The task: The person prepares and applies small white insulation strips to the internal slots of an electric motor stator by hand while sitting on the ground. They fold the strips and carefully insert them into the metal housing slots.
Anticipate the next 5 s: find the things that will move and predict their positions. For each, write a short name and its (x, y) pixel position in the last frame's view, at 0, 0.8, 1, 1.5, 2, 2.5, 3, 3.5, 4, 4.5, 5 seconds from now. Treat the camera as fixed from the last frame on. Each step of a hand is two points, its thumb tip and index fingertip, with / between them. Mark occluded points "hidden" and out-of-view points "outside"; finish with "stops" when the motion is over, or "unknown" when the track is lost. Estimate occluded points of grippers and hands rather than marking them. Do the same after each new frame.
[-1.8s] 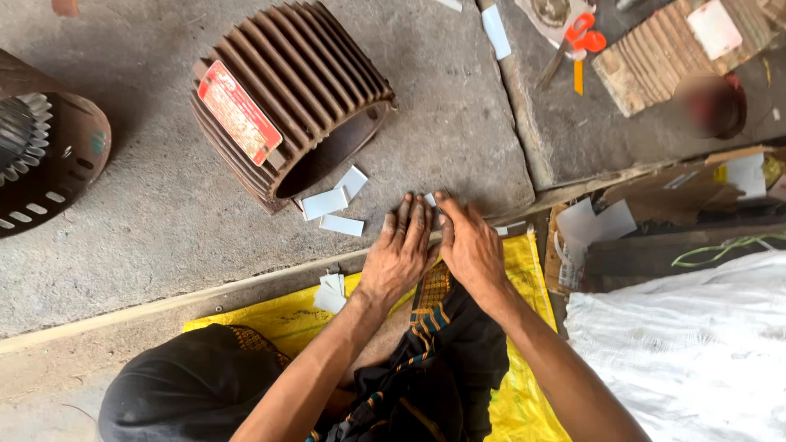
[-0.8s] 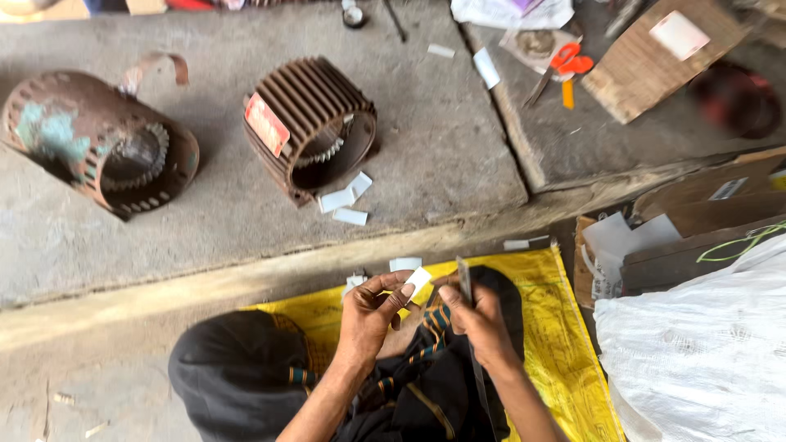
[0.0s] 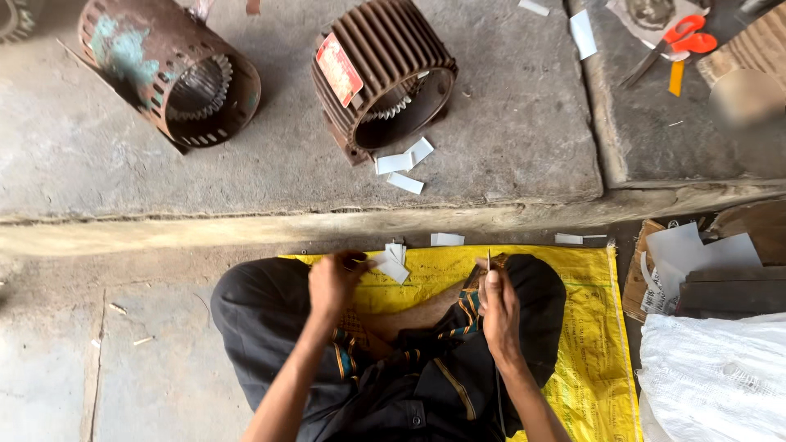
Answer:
steel ruler: (495, 344) (489, 340) (487, 345) (488, 348) (492, 349) (491, 351) (496, 346) (498, 349) (498, 339) (507, 334) (591, 281)
white insulation strip: (376, 260) (354, 236) (349, 280) (398, 285) (398, 285) (391, 278) (389, 296) (389, 296) (389, 296) (389, 296) hidden
white insulation strip: (405, 183) (405, 183) (405, 183) (405, 183) (405, 183) (405, 183) (405, 183) (413, 177) (461, 189) (510, 163) (504, 170)
left hand: (371, 262)/(364, 257) (347, 231)/(348, 226) (353, 266)/(355, 266) (389, 285)/(392, 270) (398, 287)/(414, 272) (377, 274)/(389, 272) (368, 273)/(367, 273) (420, 213)/(422, 178) (465, 183)/(464, 177) (515, 162)/(495, 154) (509, 155)/(498, 138)
right hand: (493, 276)/(477, 264) (481, 282)/(468, 274) (477, 287)/(466, 280) (476, 289)/(466, 282) (480, 290)/(469, 284) (482, 293)/(471, 287) (485, 292)/(473, 287) (484, 296)/(488, 281) (485, 292)/(484, 276) (497, 288)/(494, 272) (518, 179)/(520, 164)

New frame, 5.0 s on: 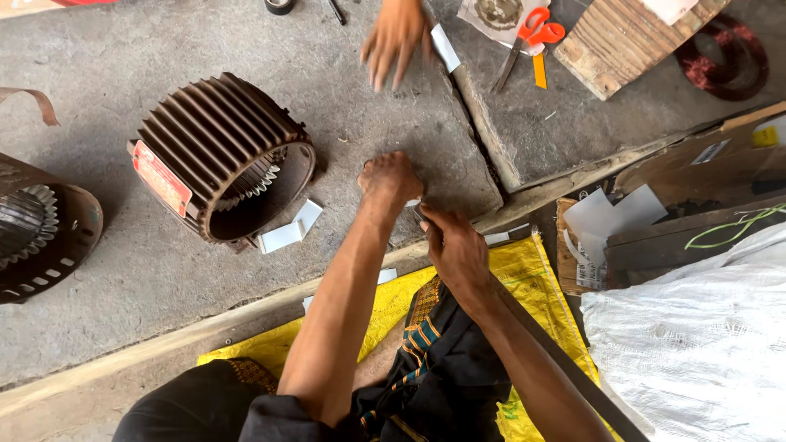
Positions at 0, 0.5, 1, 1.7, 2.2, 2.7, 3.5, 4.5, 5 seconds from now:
steel ruler: (522, 317) (512, 310) (496, 313) (495, 304) (491, 290) (485, 283) (476, 282) (476, 290) (473, 290)
white insulation strip: (414, 201) hidden hidden hidden (432, 189) (425, 187) hidden hidden (429, 186)
left hand: (413, 187)/(399, 169) (417, 181)/(404, 163) (413, 170)/(410, 158) (413, 174)/(406, 161) (417, 187)/(409, 160) (424, 224)/(419, 196) stops
right hand: (425, 221)/(424, 204) (428, 213)/(426, 199) (426, 216)/(424, 201) (429, 217)/(432, 204) (437, 221)/(431, 191) (439, 216)/(431, 189) (431, 207)/(427, 190) (435, 219)/(432, 197) (431, 213)/(427, 190)

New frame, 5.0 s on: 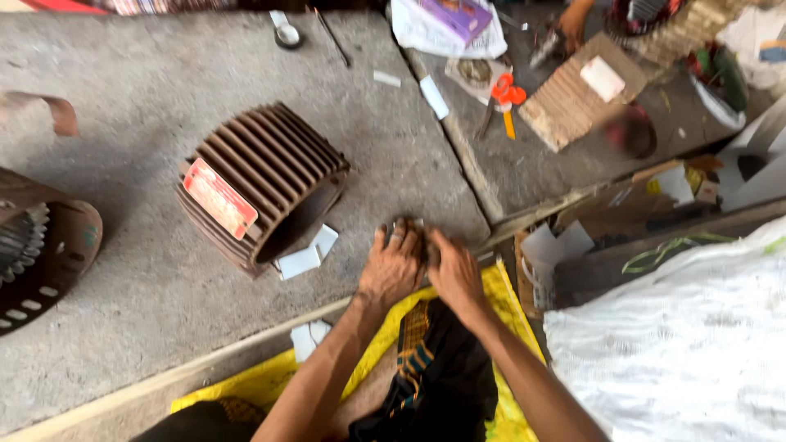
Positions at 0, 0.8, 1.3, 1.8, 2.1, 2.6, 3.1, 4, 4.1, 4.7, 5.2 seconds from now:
steel ruler: (474, 314) (474, 311) (471, 307) (501, 328) (500, 346) (492, 333) (489, 354) (519, 424) (531, 413) (534, 413) (497, 380)
white insulation strip: (418, 223) (413, 222) hidden hidden hidden (470, 319) (462, 351) (480, 400) (485, 374) (473, 361) (464, 356)
left hand: (419, 261)/(415, 234) (418, 267)/(410, 236) (418, 268)/(411, 235) (414, 256)/(421, 231) (427, 265)/(419, 251) (482, 307)/(475, 301) (460, 342)/(457, 340) (486, 396)/(481, 389) (465, 382)/(463, 371) (466, 375)/(458, 362) (471, 366)/(465, 351)
right hand: (431, 247)/(426, 226) (430, 244)/(427, 228) (429, 244)/(425, 227) (480, 298)/(480, 277) (488, 315)/(481, 295) (478, 325)/(466, 308) (474, 342)/(466, 335) (492, 375)/(478, 365) (499, 369)/(481, 356) (493, 361)/(494, 337) (464, 355)/(458, 353)

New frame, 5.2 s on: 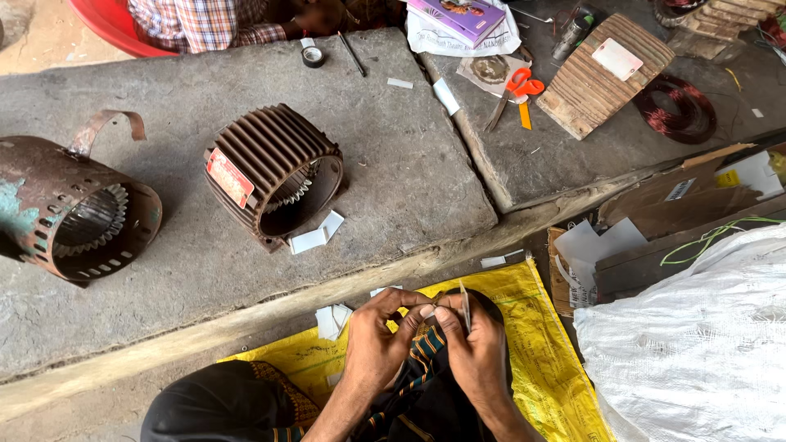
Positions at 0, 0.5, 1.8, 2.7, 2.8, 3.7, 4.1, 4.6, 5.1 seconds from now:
steel ruler: (470, 338) (462, 342) (461, 276) (460, 273) (460, 274) (458, 283) (455, 282) (454, 286) (462, 303)
white insulation strip: (434, 309) (416, 227) hidden hidden hidden (414, 211) (412, 205) stops
left hand: (430, 313)/(429, 302) (415, 218)/(404, 215) (425, 211)/(406, 183) (423, 203)/(409, 181) (425, 206)/(409, 175) (401, 219)/(406, 207) (412, 227)/(407, 209) stops
right hand: (438, 311)/(437, 311) (438, 286)/(453, 259) (423, 231)/(421, 213) (425, 229)/(419, 206) (426, 232)/(420, 206) (426, 223)/(425, 208) (424, 224)/(422, 208) stops

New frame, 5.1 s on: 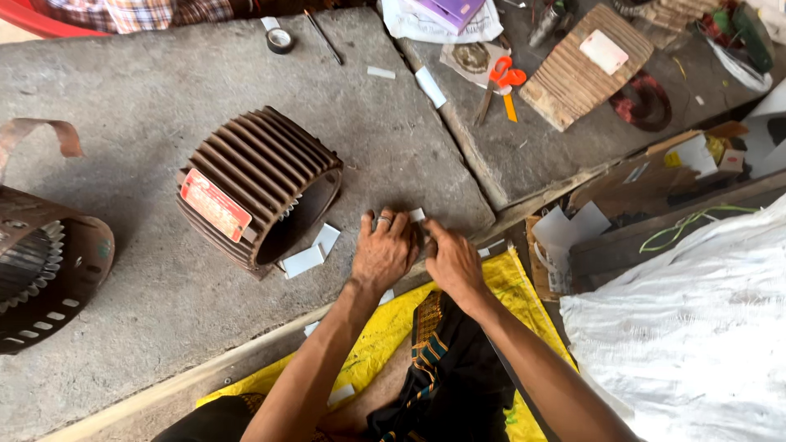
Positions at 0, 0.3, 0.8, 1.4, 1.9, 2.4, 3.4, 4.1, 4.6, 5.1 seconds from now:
steel ruler: (481, 322) (476, 313) (475, 303) (472, 298) (473, 315) (473, 319) hidden (492, 323) stops
white insulation strip: (416, 215) (415, 215) (417, 218) (417, 217) (426, 226) (423, 264) (416, 364) hidden hidden hidden
white insulation strip: (302, 262) (302, 262) (302, 262) (302, 262) (302, 262) (302, 262) (302, 262) (302, 262) (315, 249) (408, 269)
left hand: (420, 243)/(406, 226) (420, 245)/(407, 218) (419, 246)/(409, 221) (421, 242)/(408, 220) (437, 264)/(411, 229) (442, 275)/(441, 266) (402, 385)/(398, 381) (341, 368)/(331, 370) unknown
right hand: (429, 243)/(425, 224) (438, 247)/(434, 233) (433, 234)/(426, 217) (432, 234)/(427, 221) (450, 285)/(451, 264) (476, 323)/(478, 301) (455, 354)/(458, 340) (362, 292)/(363, 269) (295, 250)/(289, 237) (423, 276)/(414, 271)

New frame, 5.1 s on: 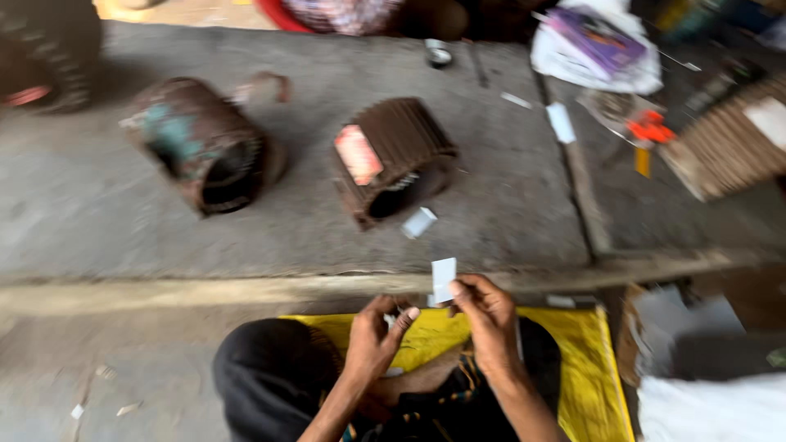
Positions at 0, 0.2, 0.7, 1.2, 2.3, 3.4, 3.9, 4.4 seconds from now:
steel ruler: (514, 360) (514, 360) (514, 360) (514, 360) (536, 314) (537, 342) (535, 319) (532, 309)
white insulation strip: (443, 279) (446, 292) (455, 297) (464, 320) (486, 226) hidden (486, 217) (488, 217)
left hand: (415, 318)/(407, 305) (446, 300)/(436, 269) (451, 310)/(444, 299) (462, 314)/(453, 310) (488, 221)/(472, 203) (485, 212)/(476, 183) (486, 235)/(484, 219) (490, 252)/(488, 229)
right hand: (455, 288)/(449, 282) (455, 299)/(447, 292) (468, 304)/(469, 292) (466, 314)/(462, 311) (512, 280)/(515, 257) (498, 260)/(501, 237) (498, 259)/(502, 238) (498, 251)/(502, 230)

